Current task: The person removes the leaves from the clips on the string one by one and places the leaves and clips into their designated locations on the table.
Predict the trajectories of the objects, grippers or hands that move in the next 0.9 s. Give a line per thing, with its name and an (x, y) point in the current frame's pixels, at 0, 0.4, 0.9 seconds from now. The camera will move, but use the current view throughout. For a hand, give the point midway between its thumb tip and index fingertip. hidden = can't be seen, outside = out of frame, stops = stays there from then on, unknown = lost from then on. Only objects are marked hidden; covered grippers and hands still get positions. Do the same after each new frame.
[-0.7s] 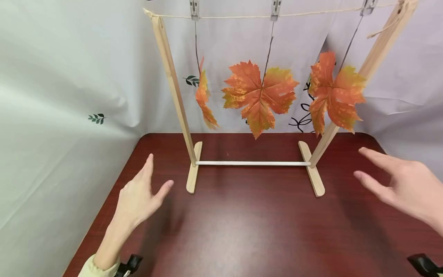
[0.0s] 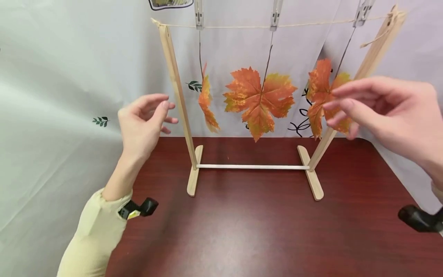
left hand: (164, 99) (177, 76) unknown
right hand: (341, 99) (305, 69) unknown

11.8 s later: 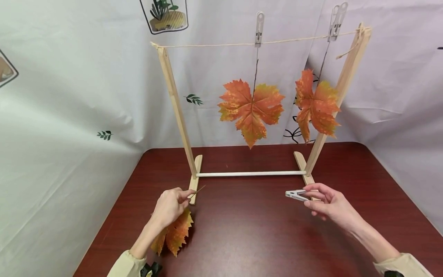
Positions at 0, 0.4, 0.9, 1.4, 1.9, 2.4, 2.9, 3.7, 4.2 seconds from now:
white clothespin: (297, 195) (297, 202) (297, 208) (299, 213) (299, 215) stops
left hand: (187, 199) (189, 201) (190, 203) (191, 206) (193, 209) (194, 211) (194, 212) (194, 214) (197, 208)
right hand: (304, 199) (303, 206) (303, 212) (304, 215) (304, 217) (304, 219) (303, 219) (303, 219) (307, 212)

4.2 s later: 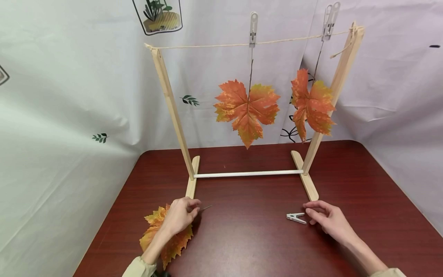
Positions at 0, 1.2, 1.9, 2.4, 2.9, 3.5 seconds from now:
left hand: (195, 209) (216, 145) (230, 112) (236, 94) (240, 81) unknown
right hand: (305, 211) (297, 160) (291, 126) (290, 103) (284, 79) unknown

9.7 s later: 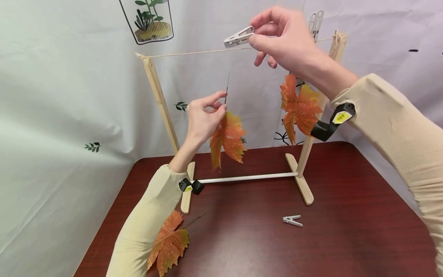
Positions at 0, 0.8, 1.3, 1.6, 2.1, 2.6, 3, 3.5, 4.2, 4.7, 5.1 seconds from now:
orange maple leaf: (226, 138) (218, 152) (214, 159) (213, 162) (210, 169) (207, 174) (203, 179) (193, 188) (185, 199) (180, 209) (176, 215)
white clothespin: (239, 38) (250, 70) (258, 85) (262, 94) (267, 112) (274, 119) (277, 124) (280, 138) (285, 161) (288, 172) (290, 178)
left hand: (223, 98) (215, 114) (211, 123) (210, 126) (208, 134) (206, 140) (203, 145) (197, 152) (190, 163) (188, 170) (187, 173)
right hand: (248, 31) (260, 68) (267, 84) (272, 94) (277, 112) (283, 121) (288, 126) (290, 141) (296, 164) (298, 175) (299, 181)

